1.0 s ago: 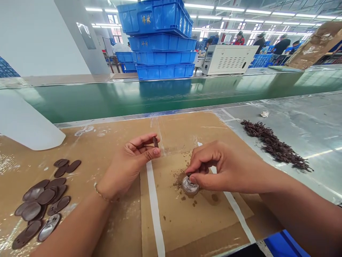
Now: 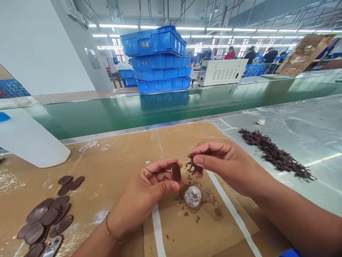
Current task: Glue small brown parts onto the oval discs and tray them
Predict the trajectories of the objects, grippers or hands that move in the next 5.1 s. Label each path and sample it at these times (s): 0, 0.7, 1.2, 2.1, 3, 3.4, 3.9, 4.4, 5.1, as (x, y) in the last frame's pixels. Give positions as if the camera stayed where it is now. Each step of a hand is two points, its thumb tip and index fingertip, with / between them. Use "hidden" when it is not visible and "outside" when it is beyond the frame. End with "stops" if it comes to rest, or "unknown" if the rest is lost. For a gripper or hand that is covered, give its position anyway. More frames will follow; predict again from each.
small brown part with legs: (193, 166) (182, 172) (180, 173) stops
left hand: (179, 183)/(176, 161) (183, 188)/(181, 163) (184, 188)/(180, 166) stops
right hand: (192, 161)/(190, 161) (187, 169)/(184, 164) (185, 175)/(181, 171) (181, 179)/(180, 180) (179, 176)/(181, 178) stops

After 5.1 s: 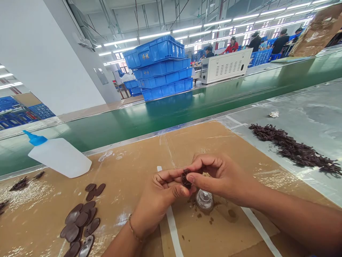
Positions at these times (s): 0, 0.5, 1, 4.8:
brown oval disc: (186, 179) (185, 179) (186, 179) outside
small brown part with legs: (187, 178) (187, 178) (187, 178) outside
right hand: (186, 178)/(189, 178) (186, 178)/(190, 178) (187, 178)/(190, 178) outside

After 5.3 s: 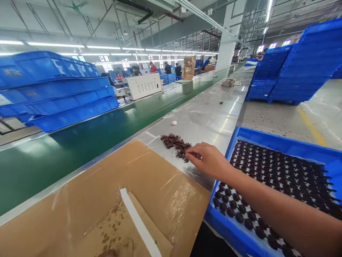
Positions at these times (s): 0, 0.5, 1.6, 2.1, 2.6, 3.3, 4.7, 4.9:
small brown part with legs: hidden (162, 153) outside outside outside outside outside outside
right hand: (188, 154)/(187, 157) (159, 154)/(164, 156) outside/(71, 249) outside outside outside outside outside

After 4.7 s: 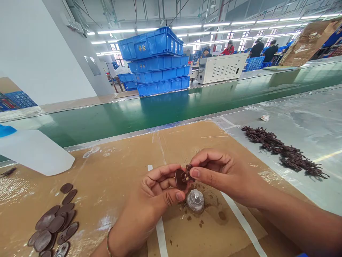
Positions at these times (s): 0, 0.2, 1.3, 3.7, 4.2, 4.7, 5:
small brown part with legs: (188, 173) (187, 175) (184, 183) hidden hidden (181, 182) (184, 180)
right hand: (191, 178)/(192, 172) (191, 179)/(192, 174) (188, 187)/(188, 185) unknown

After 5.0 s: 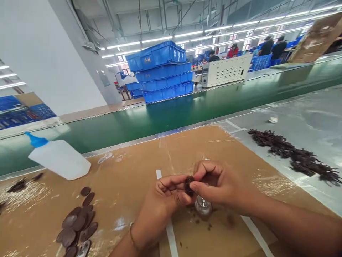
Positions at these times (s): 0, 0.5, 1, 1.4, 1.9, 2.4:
right hand: (189, 187)/(198, 185) (187, 190)/(195, 185) (188, 194)/(195, 186) (188, 193)/(194, 186) (188, 193)/(196, 186) (188, 191)/(195, 183)

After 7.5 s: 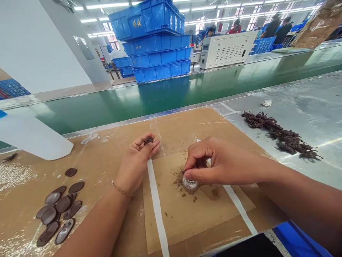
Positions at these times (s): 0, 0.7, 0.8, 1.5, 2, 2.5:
brown oval disc: (149, 141) (140, 144) (138, 141) (148, 139) (140, 141) (140, 138)
small brown part with legs: (186, 173) (186, 173) (185, 174) (193, 148) (188, 169) (187, 174)
left hand: (154, 142)/(153, 135) (148, 141)/(148, 135) (146, 138)/(146, 135) (154, 139)/(155, 136) (150, 138)/(145, 135) (143, 138)/(145, 133)
right hand: (187, 177)/(190, 181) (188, 176)/(190, 180) (188, 177)/(190, 181) (187, 142)/(190, 147) (188, 169)/(189, 173) (190, 178)/(194, 182)

